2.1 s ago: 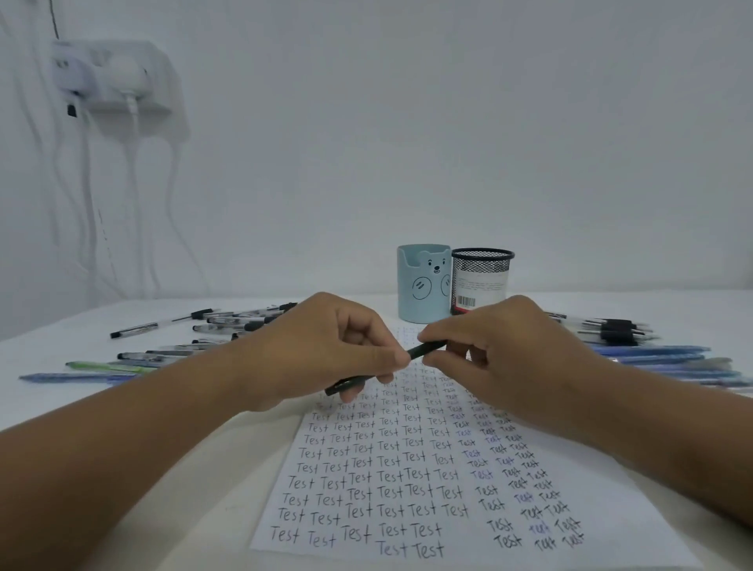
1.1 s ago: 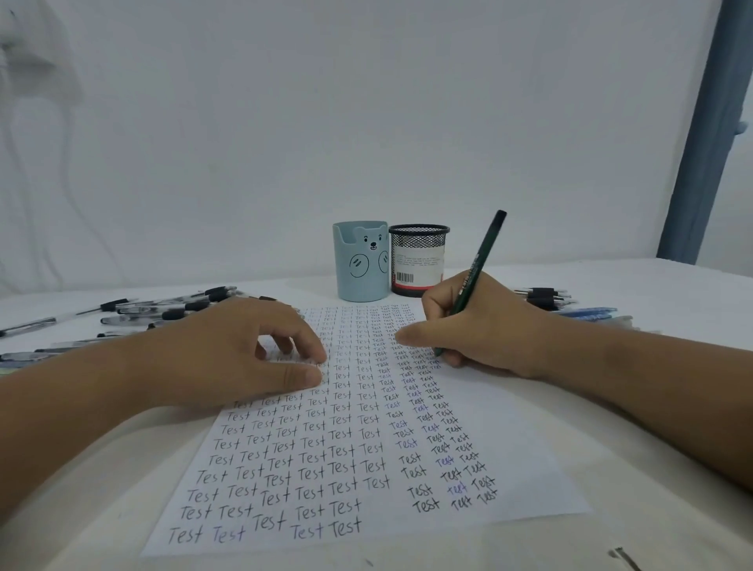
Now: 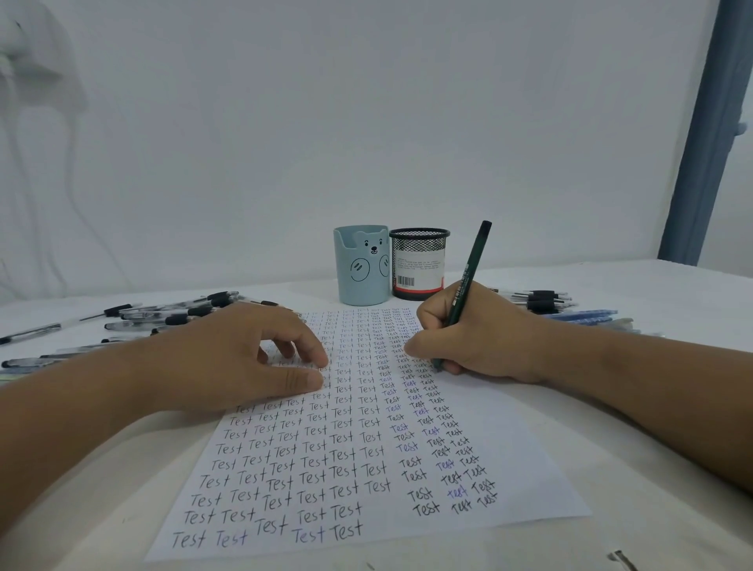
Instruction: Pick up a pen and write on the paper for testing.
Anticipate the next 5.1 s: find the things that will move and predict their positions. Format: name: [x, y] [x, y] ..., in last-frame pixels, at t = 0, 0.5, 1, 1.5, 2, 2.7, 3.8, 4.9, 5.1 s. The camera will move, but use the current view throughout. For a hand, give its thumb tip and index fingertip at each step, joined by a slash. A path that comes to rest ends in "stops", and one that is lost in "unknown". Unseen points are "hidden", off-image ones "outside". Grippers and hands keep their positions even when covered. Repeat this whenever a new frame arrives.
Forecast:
dark green pen: [464, 292] [461, 293] [475, 283] [404, 284] [422, 220] hidden outside hidden hidden
left hand: [324, 380]/[336, 360] [324, 378]/[336, 361] [326, 370]/[331, 361] [379, 281]/[377, 241] [365, 238]/[368, 228] unknown
right hand: [410, 345]/[450, 347] [412, 347]/[451, 348] [398, 323]/[439, 335] [394, 307]/[435, 316] [481, 228]/[471, 225] unknown

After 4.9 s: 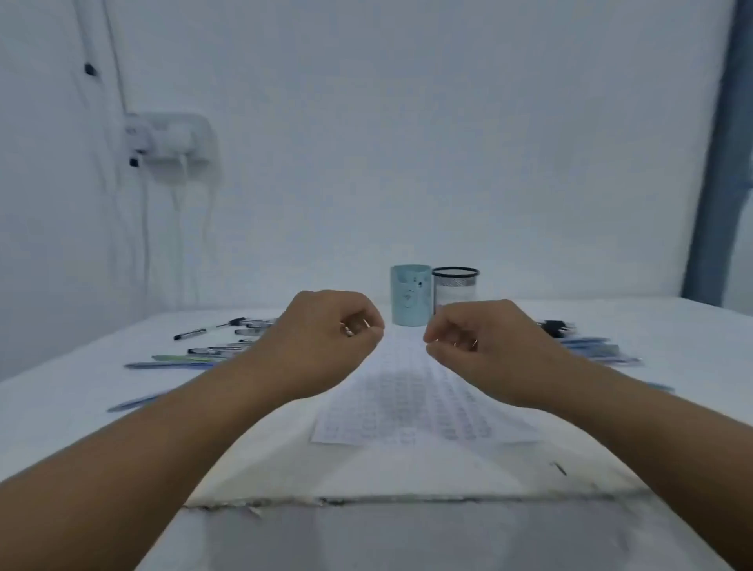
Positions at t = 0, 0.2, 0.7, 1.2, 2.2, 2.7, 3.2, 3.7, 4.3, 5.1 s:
clear pen with black grip: hidden hidden hidden [334, 327] [425, 286] [436, 296] [497, 318] stops
left hand: [378, 328]/[384, 337] [336, 325]/[343, 329] [330, 326]/[343, 320] [338, 330]/[347, 331] [385, 301]/[388, 304] [418, 324]/[414, 328] [427, 372]/[435, 356] stops
right hand: [431, 345]/[429, 349] [411, 347]/[409, 348] [407, 359]/[413, 362] [411, 359]/[412, 362] [468, 257]/[443, 275] [449, 265]/[433, 293] [449, 339]/[467, 346] [457, 358]/[483, 359] [454, 360]/[480, 361] [461, 359]/[487, 356]

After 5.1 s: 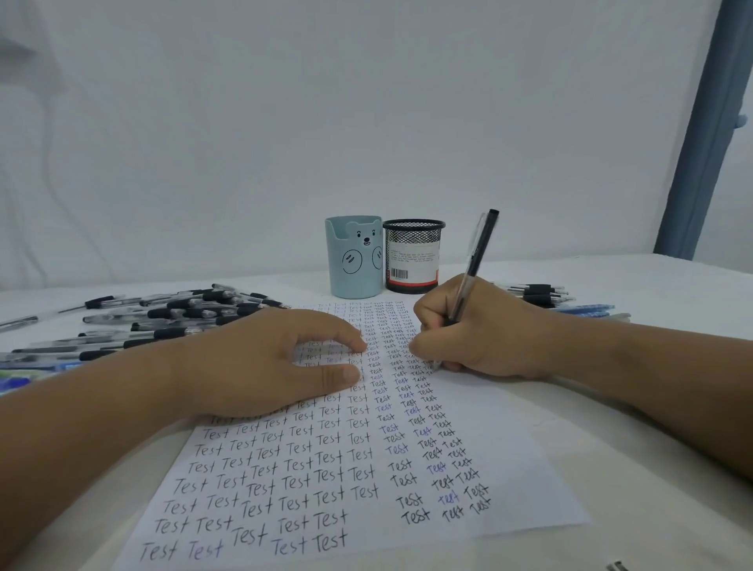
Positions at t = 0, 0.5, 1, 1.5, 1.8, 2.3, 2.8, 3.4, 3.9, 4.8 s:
clear pen with black grip: [466, 286] [467, 286] [482, 271] [487, 256] [487, 241] [430, 262] [422, 289] [491, 285] hidden hidden
left hand: [360, 376]/[377, 343] [361, 374]/[377, 344] [363, 375]/[379, 340] [362, 374]/[380, 341] [360, 374]/[378, 342] [362, 372]/[380, 341] [358, 369]/[378, 341] [354, 362]/[376, 345] [285, 321]/[306, 313] [141, 298]/[154, 294]
right hand: [418, 343]/[456, 338] [422, 340]/[456, 336] [405, 303]/[452, 321] [419, 241]/[438, 311] [444, 227]/[456, 211] [420, 262]/[419, 277] [420, 287]/[424, 297] [503, 278]/[488, 278] [430, 292]/[417, 283] [317, 384]/[310, 379]

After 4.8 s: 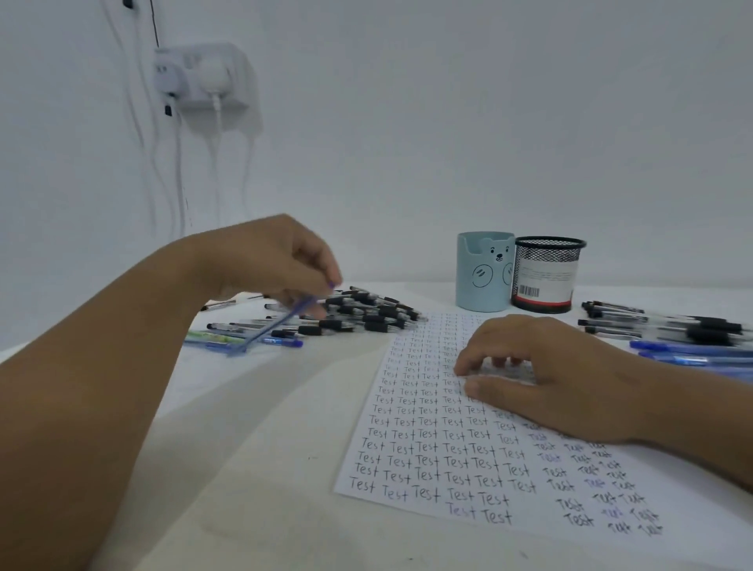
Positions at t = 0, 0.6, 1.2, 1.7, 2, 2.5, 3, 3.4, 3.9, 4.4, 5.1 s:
blue ballpoint pen: [277, 323] [399, 315] [470, 289] [645, 310] [638, 311] [631, 315] [631, 315] [630, 312] [628, 312] [643, 304] [639, 266]
left hand: [322, 293]/[330, 291] [386, 243]/[404, 235] [408, 249]/[438, 237] [509, 387]/[508, 366] stops
right hand: [464, 384]/[453, 379] [462, 382]/[453, 374] [498, 328]/[503, 334] [541, 356]/[610, 354] [555, 364]/[611, 363] [554, 369]/[606, 367] [556, 365]/[608, 361] [559, 366]/[609, 361] [558, 363]/[608, 362] [548, 346]/[611, 355] [591, 250]/[574, 273]

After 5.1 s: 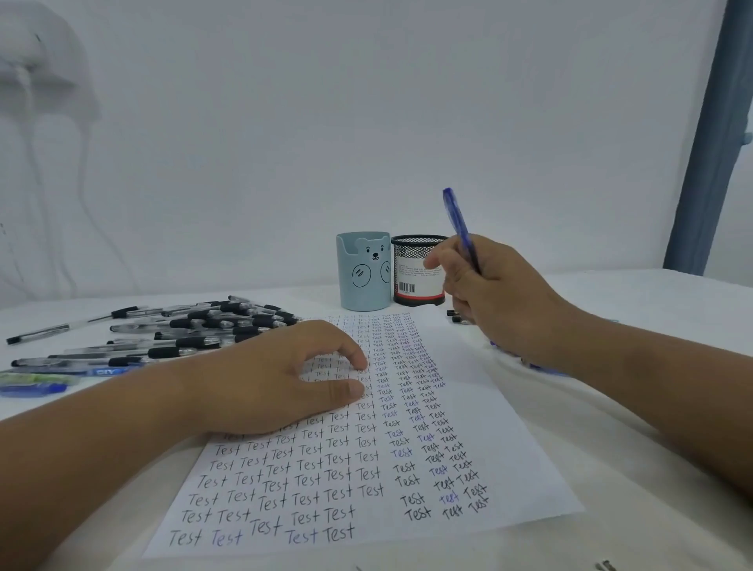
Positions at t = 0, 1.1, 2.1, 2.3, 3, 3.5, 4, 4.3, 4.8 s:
blue ballpoint pen: [471, 259] [508, 301] [570, 329] stops
clear pen with black grip: hidden hidden hidden [115, 354] [200, 244] [359, 291] [378, 289] [451, 284] [481, 297]
left hand: [368, 387]/[375, 363] [367, 386]/[379, 360] [180, 349]/[201, 340] [172, 340]/[179, 331] [191, 224]/[185, 220] [321, 324]/[319, 313] [352, 326]/[340, 322] [364, 385]/[368, 338] [358, 400]/[372, 362]
right hand: [442, 246]/[431, 268] [510, 296]/[494, 302] [352, 373]/[346, 372] [351, 376]/[346, 374] [355, 375]/[344, 367] [417, 259]/[386, 269] [417, 234]/[364, 284] [404, 291]/[425, 302] [403, 352]/[455, 350]

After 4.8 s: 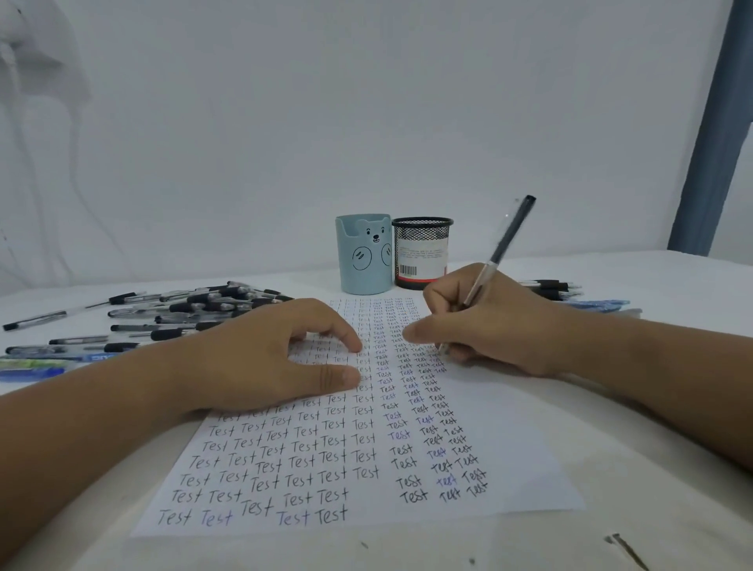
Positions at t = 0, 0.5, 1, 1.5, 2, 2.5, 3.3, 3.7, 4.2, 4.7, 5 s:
clear pen with black grip: [486, 274] [469, 282] [470, 283] [471, 282] [470, 281] [473, 280] [433, 263] [482, 261] [496, 279] hidden hidden
left hand: [360, 380]/[374, 342] [360, 377]/[374, 340] [362, 375]/[372, 341] [361, 376]/[374, 340] [361, 377]/[375, 342] [361, 377]/[375, 342] [360, 376]/[374, 341] [364, 375]/[373, 341] [366, 366]/[374, 339] [281, 322]/[290, 319] [133, 351]/[153, 342]
right hand: [405, 332]/[459, 329] [422, 345]/[459, 343] [422, 343]/[458, 337] [428, 343]/[464, 337] [427, 344]/[465, 334] [422, 338]/[464, 332] [431, 264]/[428, 289] [479, 259]/[465, 261] [510, 274]/[489, 271] [464, 270]/[450, 276] [349, 340]/[344, 339]

